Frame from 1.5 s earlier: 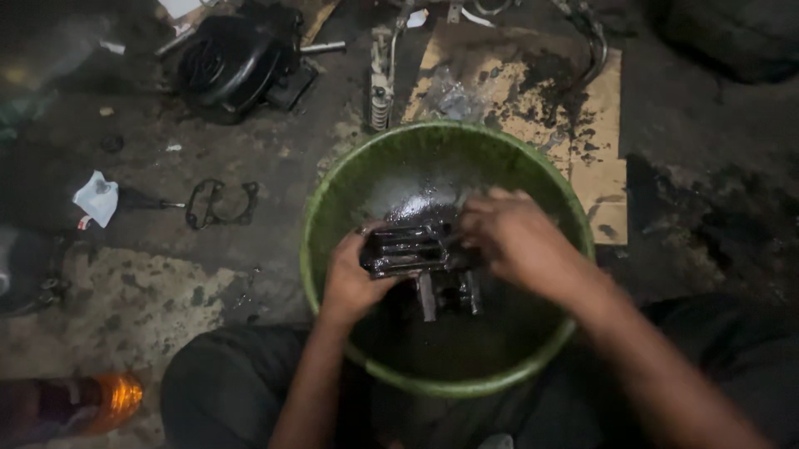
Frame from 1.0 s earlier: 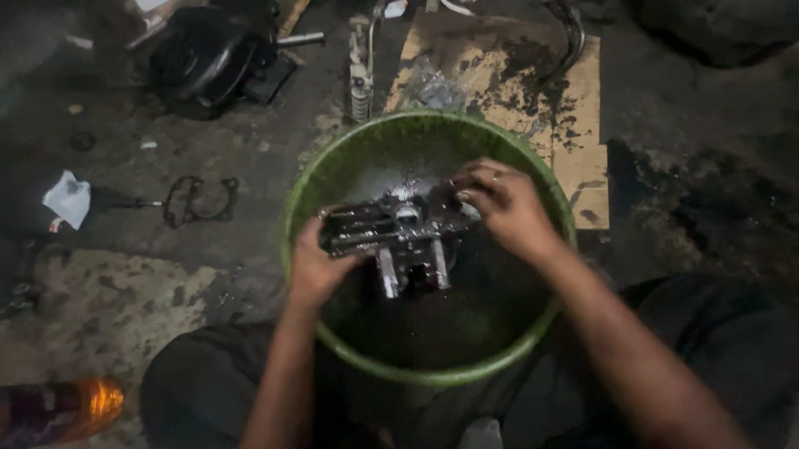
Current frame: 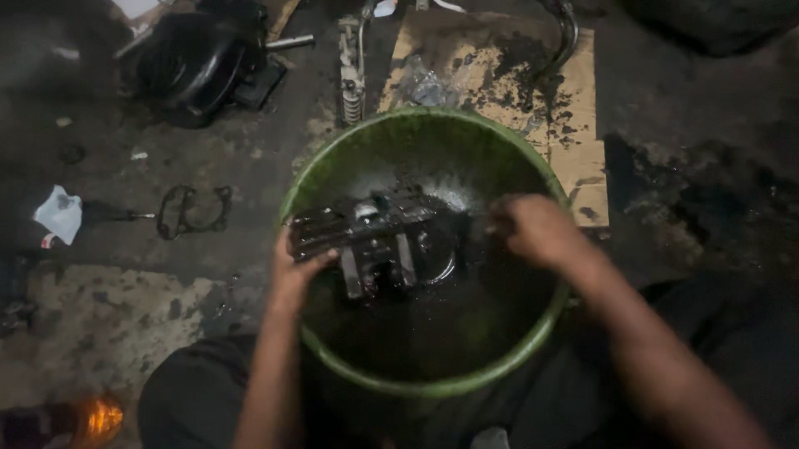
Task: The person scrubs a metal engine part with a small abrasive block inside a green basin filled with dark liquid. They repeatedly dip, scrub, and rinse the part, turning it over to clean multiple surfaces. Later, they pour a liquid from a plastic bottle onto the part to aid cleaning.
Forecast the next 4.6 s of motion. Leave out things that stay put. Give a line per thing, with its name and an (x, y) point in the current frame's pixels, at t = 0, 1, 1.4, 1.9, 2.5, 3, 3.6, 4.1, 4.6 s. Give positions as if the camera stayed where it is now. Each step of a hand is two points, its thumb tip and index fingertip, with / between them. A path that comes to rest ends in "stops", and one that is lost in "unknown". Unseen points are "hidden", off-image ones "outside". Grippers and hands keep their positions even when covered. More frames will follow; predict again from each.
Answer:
metal engine cylinder head: (365, 237) (333, 204) (336, 213) (350, 237) (351, 252) (364, 255) (367, 237) (367, 255) (362, 246)
small dark abrasive block: (497, 221) (398, 310) (387, 309) (477, 190) (464, 213) (428, 221) (448, 213) (474, 223) (470, 207)
left hand: (339, 252)/(314, 214) (317, 211)/(270, 195) (327, 214)/(287, 197) (316, 254)/(284, 216) (315, 269)/(300, 218) (330, 276)/(319, 222) (331, 265)/(318, 210) (326, 270)/(321, 217) (330, 259)/(325, 194)
right hand: (504, 232)/(495, 223) (422, 326)/(394, 305) (407, 319)/(379, 294) (474, 216)/(456, 194) (471, 225)/(458, 204) (451, 242)/(434, 219) (464, 251)/(442, 217) (491, 241)/(474, 215) (481, 224)/(467, 207)

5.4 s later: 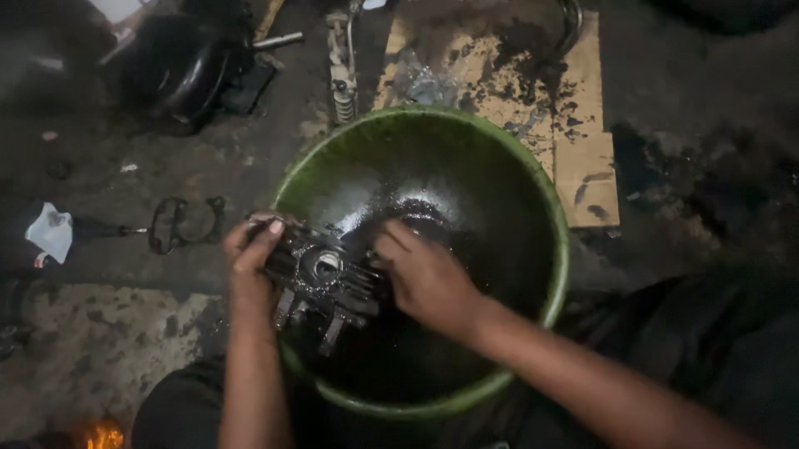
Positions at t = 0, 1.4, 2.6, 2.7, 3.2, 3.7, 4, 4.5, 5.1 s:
metal engine cylinder head: (318, 277) (328, 219) (312, 228) (315, 229) (332, 228) (336, 229) (334, 226) (333, 224) (317, 238)
small dark abrasive block: (375, 256) (360, 297) (375, 228) (381, 227) (413, 215) (408, 220) (417, 222) (412, 223) (428, 219)
left hand: (273, 226)/(277, 219) (243, 180)/(265, 208) (222, 195)/(247, 212) (226, 194)/(247, 218) (250, 197)/(264, 222) (256, 199)/(271, 216) (250, 198)/(267, 214) (250, 198)/(271, 209) (236, 201)/(250, 205)
right hand: (400, 261)/(391, 248) (373, 315)/(362, 299) (380, 241)/(380, 227) (387, 240)/(388, 227) (408, 226)/(414, 214) (393, 224)/(411, 199) (403, 224)/(420, 218) (401, 229)/(407, 210) (416, 221)/(426, 203)

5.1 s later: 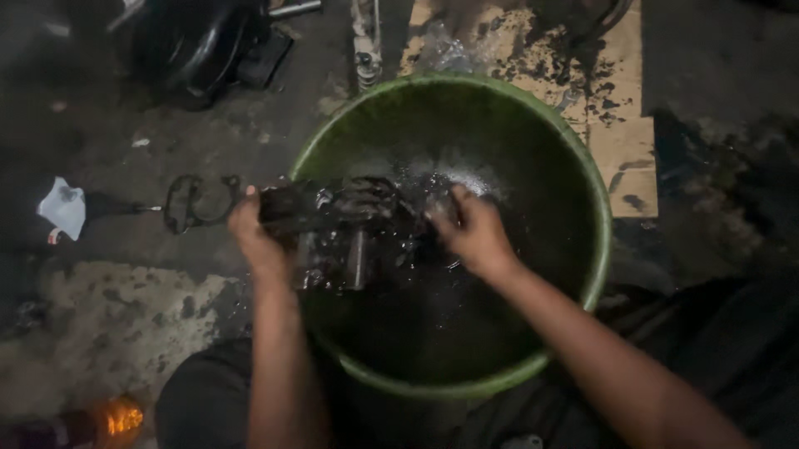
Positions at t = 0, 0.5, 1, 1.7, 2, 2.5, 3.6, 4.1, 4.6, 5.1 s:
metal engine cylinder head: (331, 228) (331, 227) (334, 232) (392, 221) (385, 227) (386, 232) (383, 259) (390, 260) (398, 255) (386, 269)
small dark abrasive block: (446, 210) (443, 224) (437, 224) (486, 206) (481, 214) (464, 211) (456, 267) (462, 275) (456, 239) (375, 232)
left hand: (248, 189)/(262, 194) (245, 191)/(260, 194) (252, 191)/(266, 196) (300, 183)/(331, 184) (279, 211)/(300, 188) (412, 286)/(404, 206) (419, 304)/(416, 266) (423, 307)/(425, 263) (418, 302)/(401, 261) (344, 239)/(348, 243)
right hand: (434, 211)/(444, 193) (445, 227)/(450, 199) (430, 233)/(426, 215) (471, 205)/(473, 193) (467, 210)/(472, 197) (455, 213)/(471, 186) (483, 284)/(457, 260) (487, 297)/(467, 261) (466, 242)/(460, 223) (374, 238)/(375, 224)

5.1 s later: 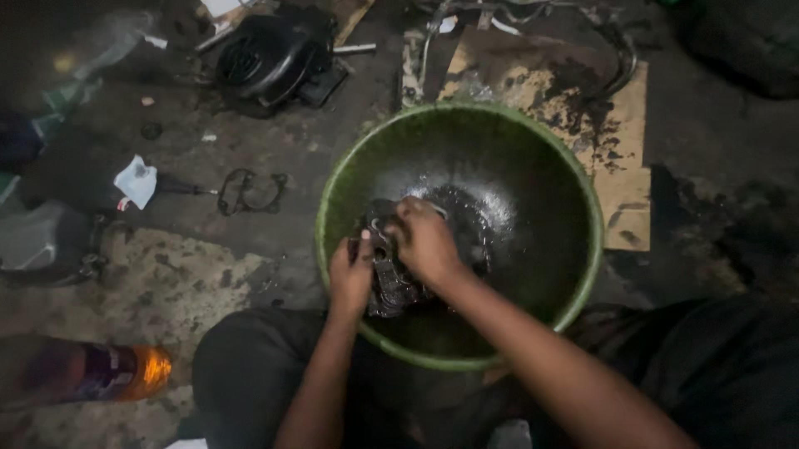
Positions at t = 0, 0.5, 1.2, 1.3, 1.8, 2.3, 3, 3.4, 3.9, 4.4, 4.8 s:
metal engine cylinder head: (397, 264) (389, 260) (404, 254) (406, 254) (411, 261) (405, 256) (408, 259) (410, 258) (406, 257) (403, 252) (406, 250)
small dark abrasive block: (395, 224) (376, 217) (407, 194) (402, 187) (419, 199) (440, 233) (428, 238) (441, 239) (467, 263) (431, 285) (396, 287)
left hand: (365, 231)/(366, 238) (354, 233)/(361, 231) (357, 233)/(354, 221) (358, 233)/(356, 219) (359, 238)/(358, 232) (353, 234)/(352, 222) (355, 233)/(351, 234) (359, 236)/(356, 229) (358, 238)/(355, 226) (357, 233)/(357, 232) (349, 230)/(357, 214)
right hand: (393, 230)/(395, 218) (381, 224)/(378, 208) (423, 210)/(409, 192) (417, 200)/(408, 182) (430, 204)/(429, 191) (456, 243)/(448, 230) (441, 249)/(425, 239) (456, 255)/(438, 234) (464, 263)/(470, 251) (424, 285)/(431, 271) (410, 310)/(401, 297)

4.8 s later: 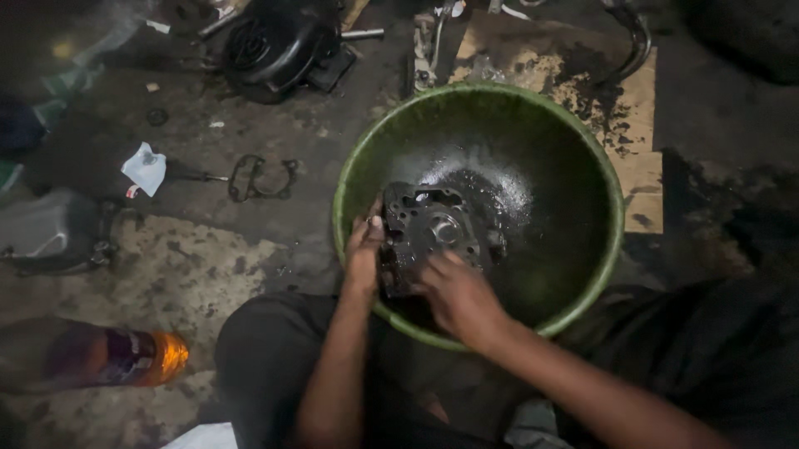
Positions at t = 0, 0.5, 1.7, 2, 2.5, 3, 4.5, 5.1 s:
metal engine cylinder head: (429, 237) (411, 247) (445, 245) (442, 254) (450, 250) (404, 212) (438, 202) (376, 214)
small dark abrasive block: (424, 272) (403, 212) (493, 168) (534, 198) (501, 212) (501, 206) (462, 248) (452, 299)
green plastic basin: (478, 218) (478, 218) (478, 218) (477, 241) (491, 241) (455, 238) (464, 233) (464, 233)
left hand: (373, 217)/(379, 202) (373, 217)/(383, 198) (430, 239)/(396, 218) (404, 236)/(375, 210) (423, 234)/(384, 201) (398, 193)/(354, 173) (461, 151)/(438, 126) (371, 200)/(338, 179)
right hand: (438, 294)/(430, 281) (408, 219)/(411, 200) (489, 173)/(506, 158) (527, 201)/(543, 177) (514, 230)/(508, 207) (512, 226)/(503, 190) (471, 271)/(469, 266) (461, 308)/(444, 292)

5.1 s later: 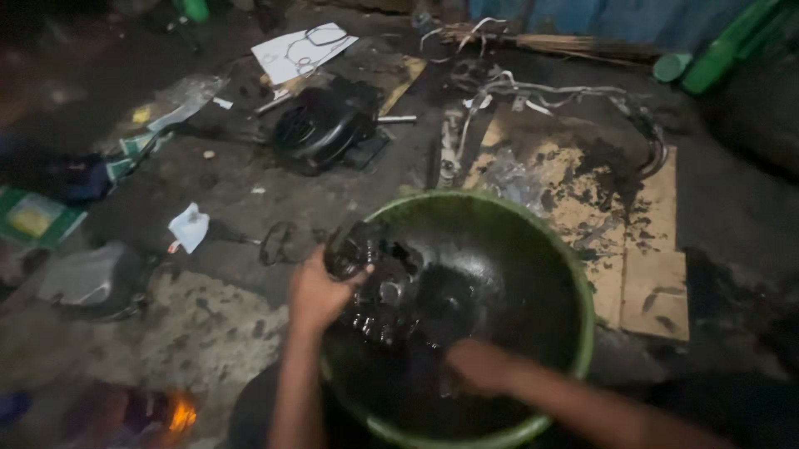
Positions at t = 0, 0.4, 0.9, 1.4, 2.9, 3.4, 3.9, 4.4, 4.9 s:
metal engine cylinder head: (375, 284) (369, 288) (383, 288) (449, 280) (468, 293) (485, 297) (478, 293) (444, 275) (431, 260)
small dark abrasive block: (447, 372) (418, 253) (424, 252) (499, 252) (543, 262) (542, 251) (533, 266) (540, 274) (458, 279)
left hand: (370, 271)/(344, 248) (362, 298)/(339, 265) (387, 298)/(356, 252) (451, 280)/(432, 261) (464, 308)/(474, 276) (481, 311)/(480, 282) (478, 308)/(466, 278) (443, 280)/(428, 254) (439, 240)/(405, 222)
right hand: (455, 383)/(441, 364) (410, 259)/(423, 243) (412, 253)/(429, 242) (489, 253)/(509, 237) (534, 260)/(549, 251) (540, 262)/(544, 248) (544, 283)/(533, 261) (532, 270)/(547, 258) (449, 281)/(455, 276)

